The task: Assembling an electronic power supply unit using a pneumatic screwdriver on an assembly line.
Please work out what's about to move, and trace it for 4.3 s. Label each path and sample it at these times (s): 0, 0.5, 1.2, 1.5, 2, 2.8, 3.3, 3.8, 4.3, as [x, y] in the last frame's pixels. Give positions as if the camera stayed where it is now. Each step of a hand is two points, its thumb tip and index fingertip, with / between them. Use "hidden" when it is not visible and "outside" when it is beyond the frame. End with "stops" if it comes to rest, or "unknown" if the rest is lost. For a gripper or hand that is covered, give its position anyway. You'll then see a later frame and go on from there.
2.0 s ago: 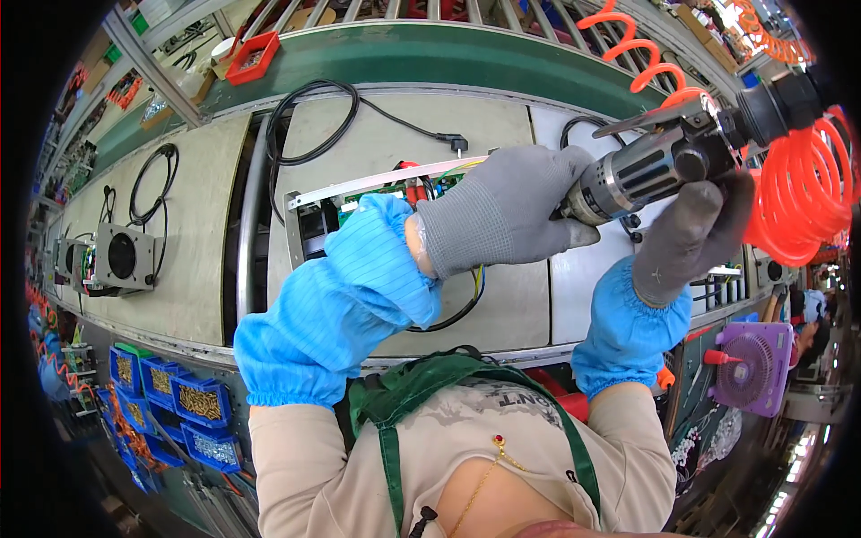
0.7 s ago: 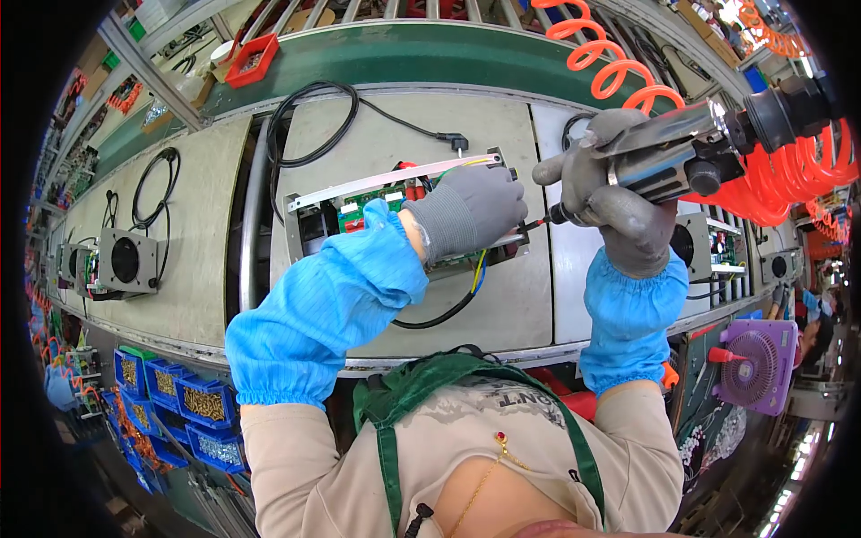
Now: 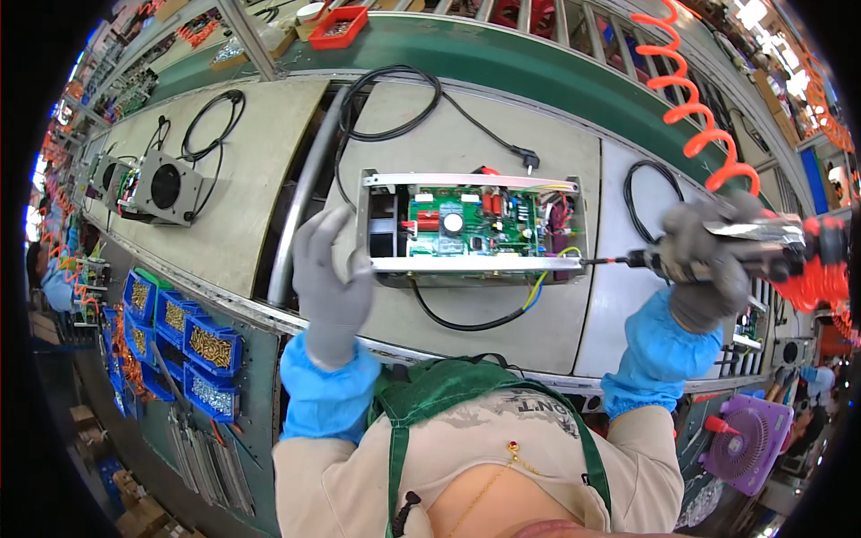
pneumatic screwdriver: [713, 253] [775, 342] [661, 167] [615, 153] [677, 181] [696, 213] [664, 200] stops
power supply unit with metal rails: [474, 226] [467, 226] [471, 240] [470, 245] [469, 258] stops
left hand: [385, 260]/[380, 214] [372, 252]/[365, 202] [412, 165]/[409, 149] [415, 163]/[420, 149] [277, 294]/[270, 286] [238, 338]/[237, 336] [421, 182]/[449, 204] [432, 199]/[451, 206] [459, 231]/[464, 209]
right hand: [722, 263]/[733, 199] [813, 380]/[833, 343] [729, 146]/[702, 104] [684, 134]/[659, 96] [761, 199]/[736, 154] [774, 237]/[778, 180] [771, 225]/[768, 155] [759, 223]/[758, 154] [725, 230]/[740, 150]

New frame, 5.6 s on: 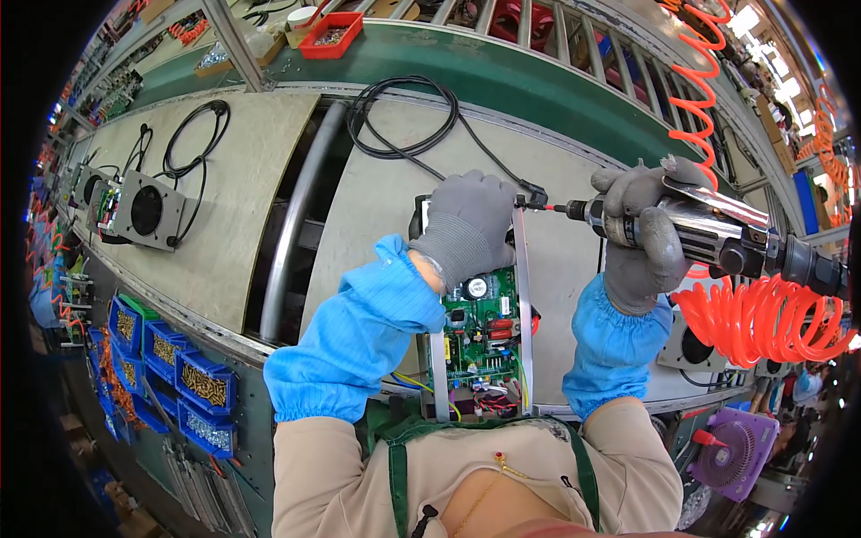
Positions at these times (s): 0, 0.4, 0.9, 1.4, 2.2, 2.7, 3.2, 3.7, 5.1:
pneumatic screwdriver: [679, 229] [675, 209] [636, 109] [610, 88] [630, 119] [664, 130] [607, 198] [606, 190] [448, 58]
left hand: [506, 245]/[501, 201] [506, 241]/[501, 202] [506, 240]/[500, 203] [508, 243]/[505, 201] [342, 327]/[332, 309] [255, 386]/[249, 385] [391, 255]/[411, 237] [395, 243]/[419, 218] [438, 211]/[443, 197]
right hand: [650, 215]/[671, 146] [632, 196]/[651, 127] [577, 113]/[576, 79] [556, 93]/[548, 83] [621, 91]/[602, 70] [685, 101]/[656, 67] [679, 175]/[632, 46] [658, 172]/[622, 62] [407, 88]/[392, 54]

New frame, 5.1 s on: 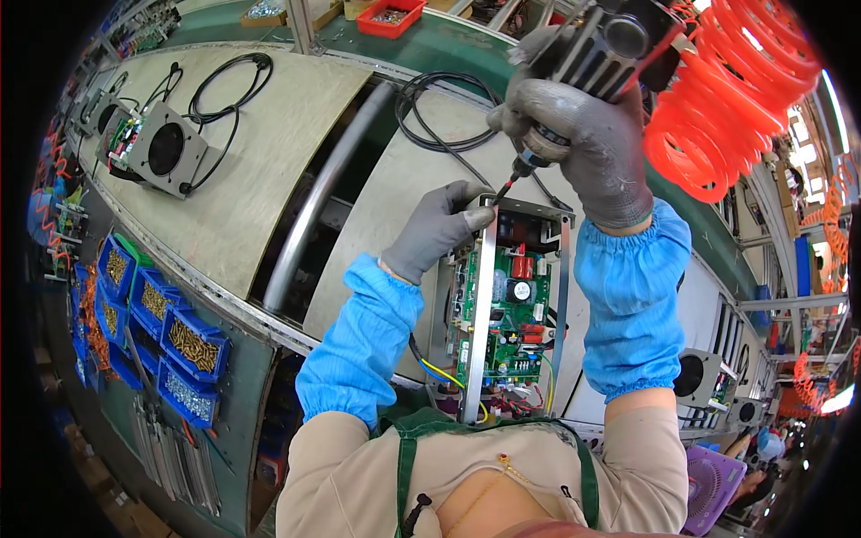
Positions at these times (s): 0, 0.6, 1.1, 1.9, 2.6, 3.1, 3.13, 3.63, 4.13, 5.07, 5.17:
pneumatic screwdriver: [579, 81] [567, 86] [551, 81] [766, 403] [626, 465] [544, 456] [544, 456] [538, 432] [562, 429] [607, 422] [609, 422]
power supply unit with metal rails: [511, 309] [511, 310] [510, 311] [508, 307] [665, 366] stops
gray pallet board: [424, 188] [424, 188] [424, 188] [424, 188] [424, 188] [424, 188] [424, 188] [533, 294] [563, 301] [591, 322] [591, 322]
left hand: [489, 212]/[492, 199] [491, 215]/[494, 200] [491, 214]/[494, 199] [441, 395]/[449, 381] [456, 367]/[458, 359] [484, 178]/[474, 160] [487, 182]/[476, 166] [364, 265]/[352, 258] [395, 288]/[387, 284] [288, 205]/[290, 202] [204, 199]/[197, 199]
right hand: [538, 94]/[521, 56] [512, 85]/[506, 93] [504, 85]/[496, 98] [770, 429]/[796, 379] [616, 469]/[633, 446] [549, 444]/[570, 447] [549, 448]/[567, 454] [508, 425]/[531, 405] [530, 436]/[549, 430] [590, 416]/[606, 411] [596, 412]/[611, 408]

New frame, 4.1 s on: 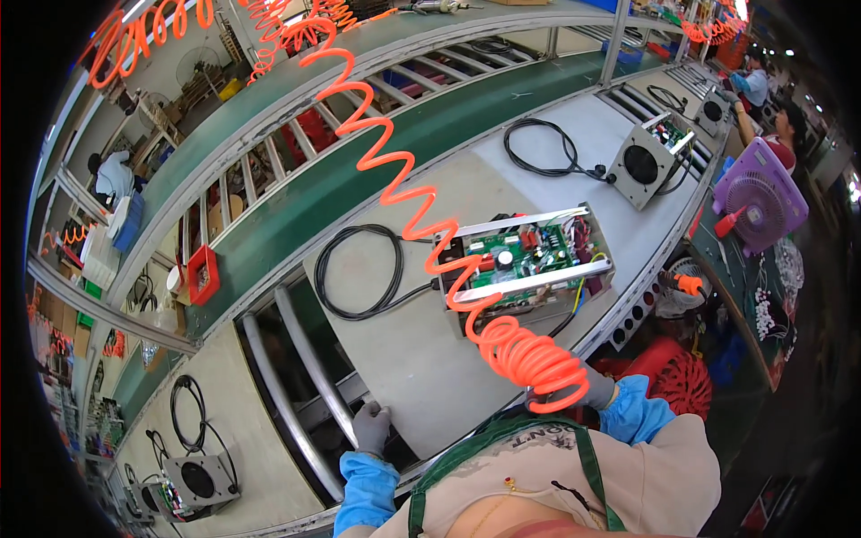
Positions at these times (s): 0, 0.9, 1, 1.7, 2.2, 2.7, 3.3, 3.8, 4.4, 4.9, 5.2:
pneumatic screwdriver: [573, 353] [593, 307] [589, 308] [522, 332] [545, 335] [557, 337] [555, 329] [488, 327] [507, 319] [505, 351] [512, 380]
open power supply unit: [188, 486] [188, 486] [188, 486] [188, 480] [191, 485] [225, 472] [293, 439] [363, 390] [381, 361] [371, 381] [371, 381]
gray pallet board: [430, 309] [547, 237] stops
beige pallet board: [215, 430] [215, 430] [215, 430] [230, 445] [233, 444] [286, 412] [357, 373] [397, 353] stops
left hand: [385, 410]/[381, 413] [288, 439]/[288, 436] [249, 486]/[247, 490] [209, 477]/[210, 492] [220, 500]/[213, 501] [272, 481]/[263, 478] [401, 428]/[367, 415] [439, 429]/[425, 413] [348, 438]/[325, 435] [499, 402]/[468, 375] [497, 417]/[486, 403]
right hand: [527, 402]/[530, 385] [575, 322]/[582, 302] [569, 317]/[577, 299] [509, 342]/[509, 313] [538, 336]/[544, 308] [550, 348]/[555, 307] [558, 333]/[556, 286] [479, 313]/[478, 301] [490, 292]/[485, 289] [525, 342]/[511, 314] [548, 412]/[533, 399]

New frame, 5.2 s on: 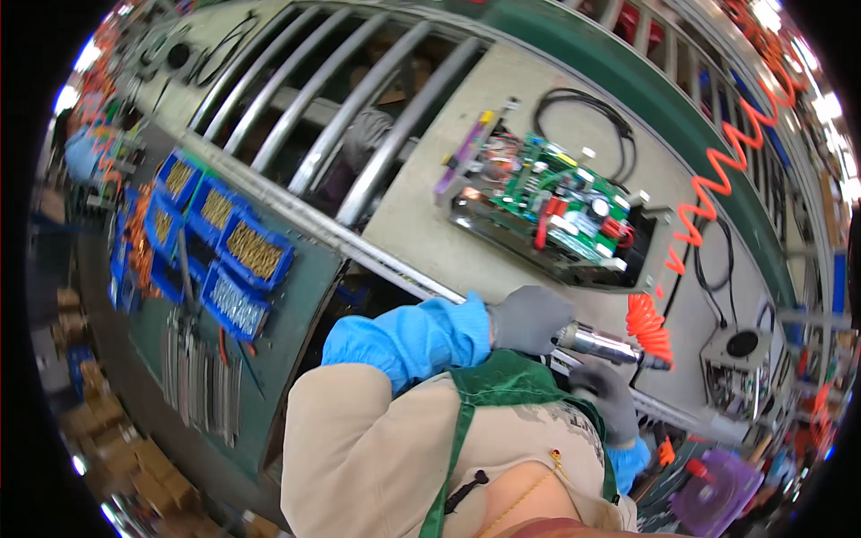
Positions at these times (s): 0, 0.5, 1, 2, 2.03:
pneumatic screwdriver: [599, 346] [557, 332] [520, 311] [496, 345] [496, 346]
left hand: [555, 346]/[562, 329] [484, 278]/[491, 259] [263, 237]/[262, 238] [419, 222]/[427, 217] [421, 224]/[428, 219]
right hand: [581, 394]/[583, 372] [580, 361]/[548, 334] [556, 332]/[517, 316] [493, 390]/[504, 310] [493, 389]/[504, 310]

